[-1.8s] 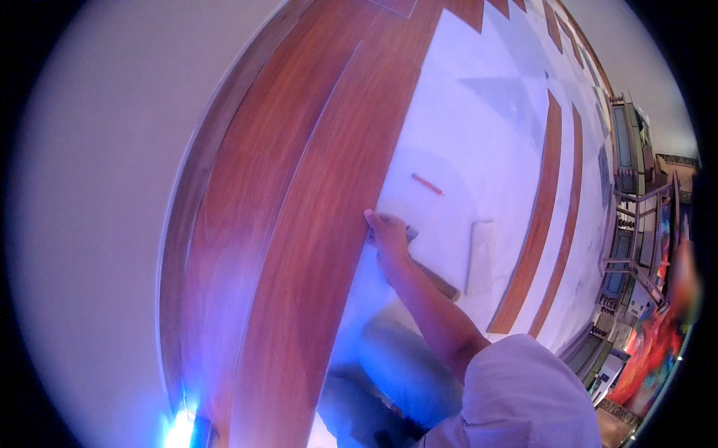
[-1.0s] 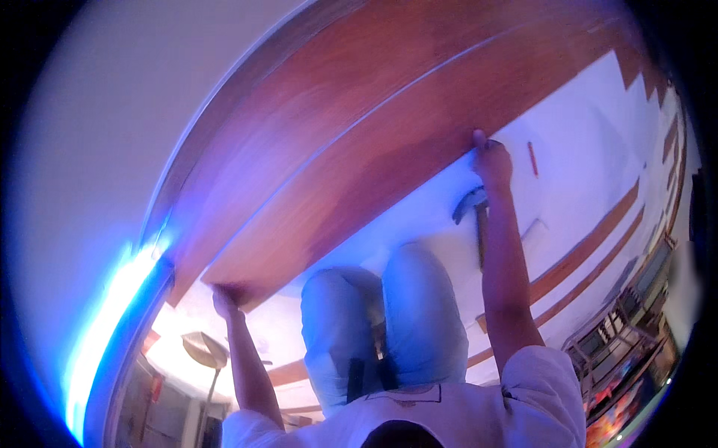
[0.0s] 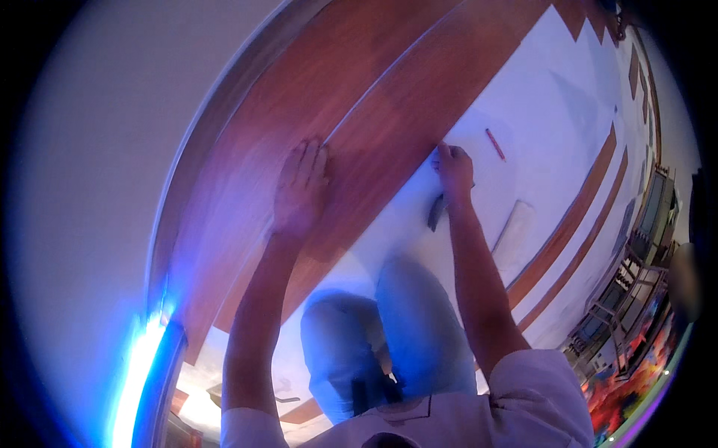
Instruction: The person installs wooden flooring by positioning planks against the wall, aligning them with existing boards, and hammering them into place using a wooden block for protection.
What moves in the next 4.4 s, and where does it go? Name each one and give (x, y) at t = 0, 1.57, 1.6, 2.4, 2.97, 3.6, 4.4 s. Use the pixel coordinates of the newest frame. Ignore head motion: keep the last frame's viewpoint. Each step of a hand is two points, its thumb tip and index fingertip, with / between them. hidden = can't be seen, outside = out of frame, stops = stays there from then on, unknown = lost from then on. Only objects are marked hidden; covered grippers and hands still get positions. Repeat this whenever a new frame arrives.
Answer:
reddish-brown floor plank: (379, 155) (411, 81) (409, 80) (389, 104) (379, 108) (384, 110) (391, 97)
claw hammer: (436, 211) (436, 211) (436, 211) (436, 211) (446, 229) (500, 122) (500, 116)
left hand: (326, 179)/(323, 148) (375, 109)/(375, 78) (378, 106)/(374, 77) (381, 197)/(378, 193) (365, 205)/(363, 200) (373, 210)/(371, 207) (374, 199)/(373, 195)
right hand: (441, 142)/(441, 152) (414, 128)/(421, 140) (411, 128)/(418, 139) (456, 150)/(449, 152) (445, 237)/(457, 225) (505, 103)/(500, 111) (504, 100)/(499, 107)

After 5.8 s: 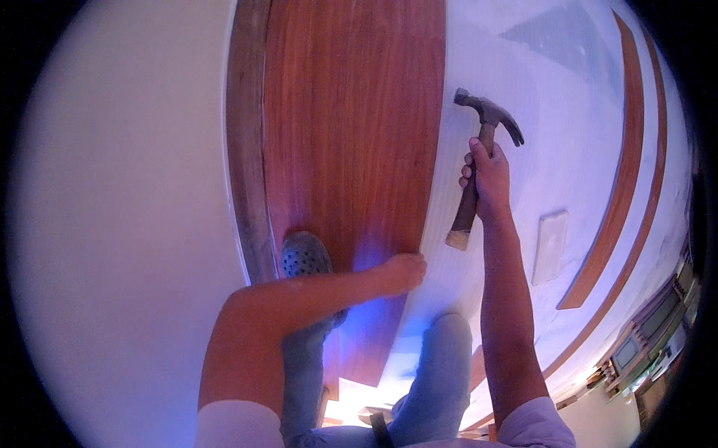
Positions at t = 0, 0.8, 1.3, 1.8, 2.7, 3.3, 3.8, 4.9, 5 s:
reddish-brown floor plank: (384, 174) (383, 173) (385, 161) (388, 165) (372, 196) (389, 159) stops
claw hammer: (479, 157) (481, 223) (474, 239) (477, 254) (476, 300) (516, 260) (512, 281) stops
white tapping block: (551, 246) (551, 246) (551, 246) (551, 246) (551, 246) (551, 246) (551, 246) (551, 246) (555, 221)
left hand: (410, 281)/(409, 278) (420, 269)/(417, 266) (421, 253)/(418, 251) (414, 253)/(412, 250) (414, 246)/(415, 242) (342, 177)/(328, 154) (298, 151)/(284, 126) (295, 162)/(287, 138) (297, 159)/(289, 136)
right hand: (473, 139)/(475, 147) (468, 212)/(467, 215) (462, 226)/(462, 231) (467, 243)/(468, 247) (463, 298)/(464, 298) (511, 266)/(520, 266) (397, 148)/(402, 117) (544, 250)/(569, 225) (544, 248)/(570, 224)

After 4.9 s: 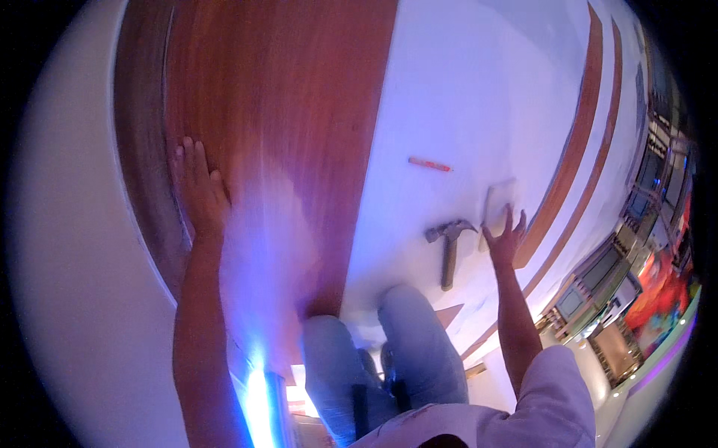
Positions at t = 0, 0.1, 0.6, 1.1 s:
white tapping block: (498, 211) (501, 210) (431, 103) (412, 90)
right hand: (484, 228)/(511, 205) (485, 227)/(512, 204) (397, 110)/(456, 107) (389, 98)/(441, 90)

